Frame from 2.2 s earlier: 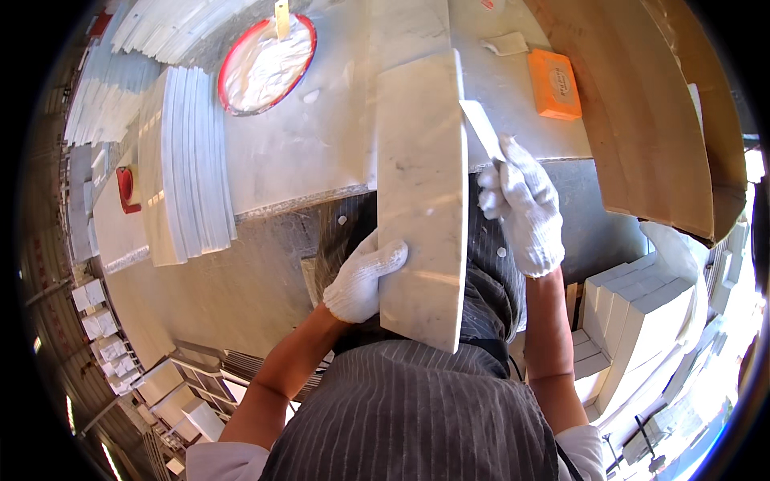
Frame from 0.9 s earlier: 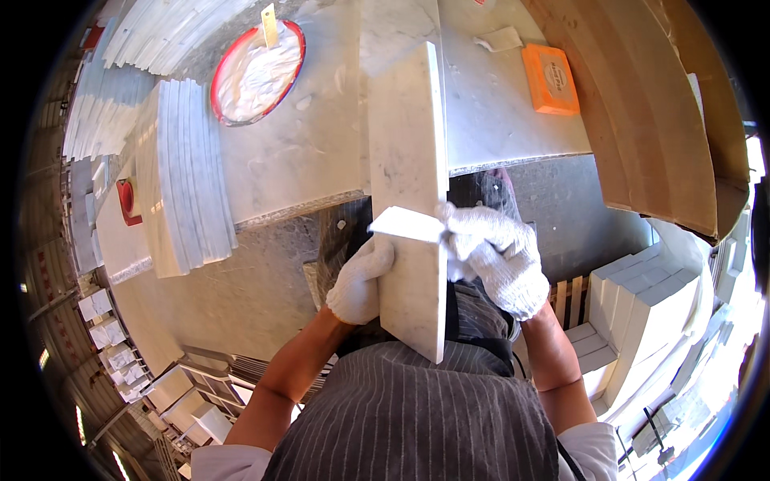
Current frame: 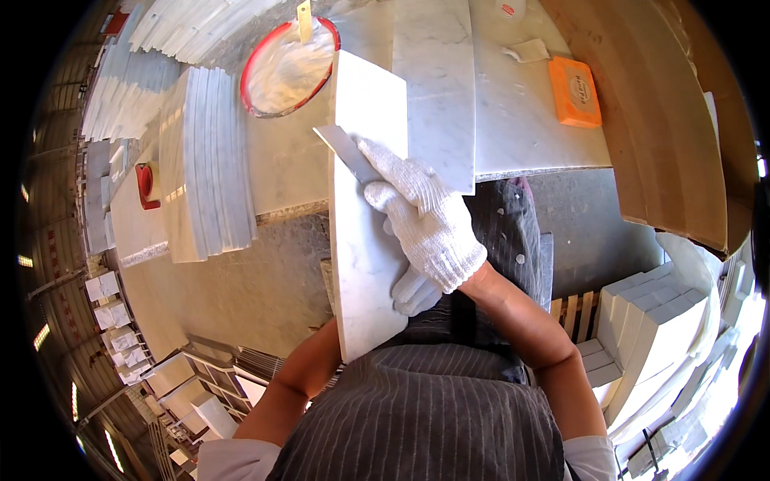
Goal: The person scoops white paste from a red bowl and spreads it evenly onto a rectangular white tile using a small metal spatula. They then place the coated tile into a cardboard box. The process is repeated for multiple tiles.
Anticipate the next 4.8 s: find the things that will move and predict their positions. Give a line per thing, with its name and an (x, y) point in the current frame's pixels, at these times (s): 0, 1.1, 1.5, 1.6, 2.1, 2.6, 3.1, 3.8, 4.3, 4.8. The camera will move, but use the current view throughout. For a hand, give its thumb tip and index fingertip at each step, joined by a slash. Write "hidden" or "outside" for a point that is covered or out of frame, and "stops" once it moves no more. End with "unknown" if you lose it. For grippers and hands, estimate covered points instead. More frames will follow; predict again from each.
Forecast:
white marble tile: (367, 204) (444, 175) (444, 179) (447, 177) (448, 178) (438, 176) (434, 177) (438, 180) (438, 186) (435, 186)
small metal spatula: (349, 156) (532, 177) (490, 272) (501, 255) (523, 195) (527, 176) (541, 161) (384, 65) (329, 70) (343, 65)
left hand: (375, 221)/(406, 268) (424, 215)/(422, 220) (425, 211)/(418, 223) (427, 217)/(421, 222) (430, 240)/(428, 229) (443, 132)/(426, 90) (445, 105)/(429, 76) (443, 182)/(436, 150) stops
right hand: (372, 195)/(363, 146) (518, 196)/(507, 188) (508, 272)/(494, 261) (514, 255)/(501, 244) (519, 210)/(507, 205) (521, 195)/(509, 186) (535, 182)/(524, 174) (422, 73)/(417, 55) (345, 68)/(349, 62) (370, 60)/(366, 58)

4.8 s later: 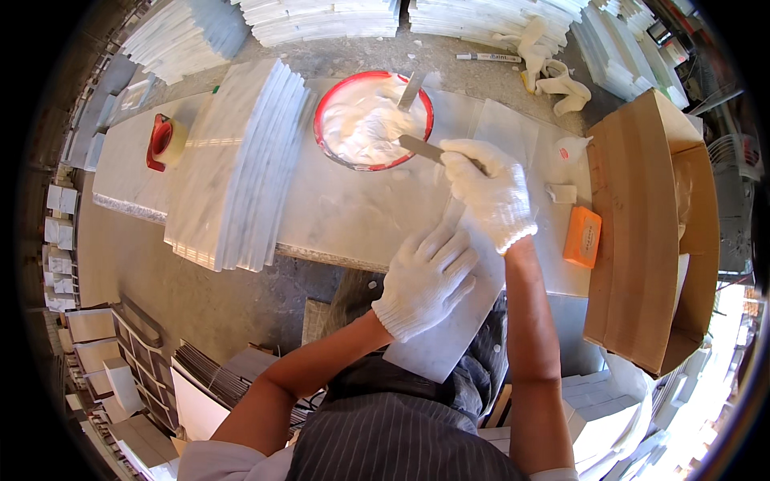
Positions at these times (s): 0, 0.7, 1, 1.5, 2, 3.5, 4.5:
small metal spatula: (427, 150) (505, 193) (521, 188) (578, 281) (561, 250) (489, 187) (488, 233)
small white glue bottle with red label: (568, 150) (568, 150) (568, 150) (568, 150) (559, 100) (460, 265) (439, 171)
left hand: (467, 280)/(473, 256) (465, 278)/(471, 255) (468, 271)/(473, 248) (543, 155)/(547, 122) (565, 129)/(558, 106) (468, 287)/(465, 264) (423, 188)/(436, 155)
right hand: (454, 160)/(447, 152) (523, 212)/(526, 199) (536, 216)/(539, 200) (572, 298)/(560, 282) (559, 276)/(560, 254) (492, 217)/(494, 190) (489, 260)/(496, 234)

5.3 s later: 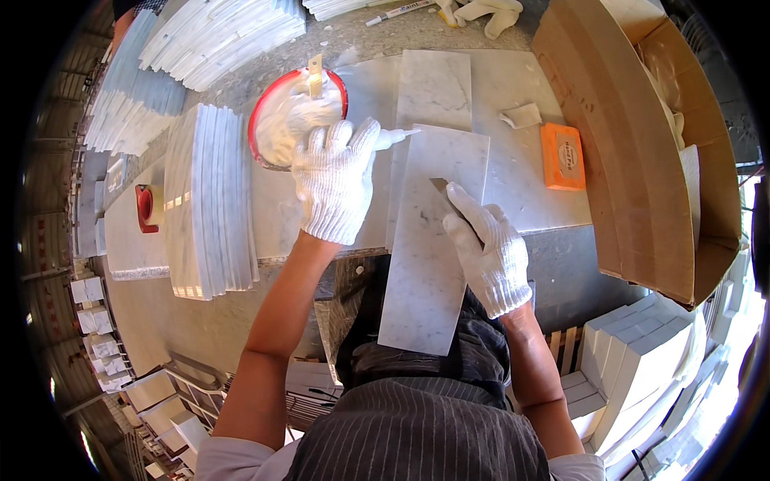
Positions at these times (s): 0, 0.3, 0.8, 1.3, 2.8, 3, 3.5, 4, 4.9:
white marble tile: (433, 237) (433, 237) (433, 237) (433, 237) (433, 237) (433, 237) (440, 237) (278, 223) (422, 250)
small metal spatula: (446, 194) (447, 193) (448, 193) (448, 192) (525, 209) (506, 251) (464, 272) (500, 237) (461, 151)
small white glue bottle with red label: (380, 139) (381, 139) (379, 139) (381, 138) (518, 75) stops
left hand: (364, 153)/(373, 124) (364, 152)/(372, 124) (363, 152)/(371, 125) (364, 152)/(374, 123) (449, 104)/(409, 59) (387, 247)/(363, 225) (431, 285)/(429, 271) (272, 266)/(306, 249) (407, 292)/(414, 273)

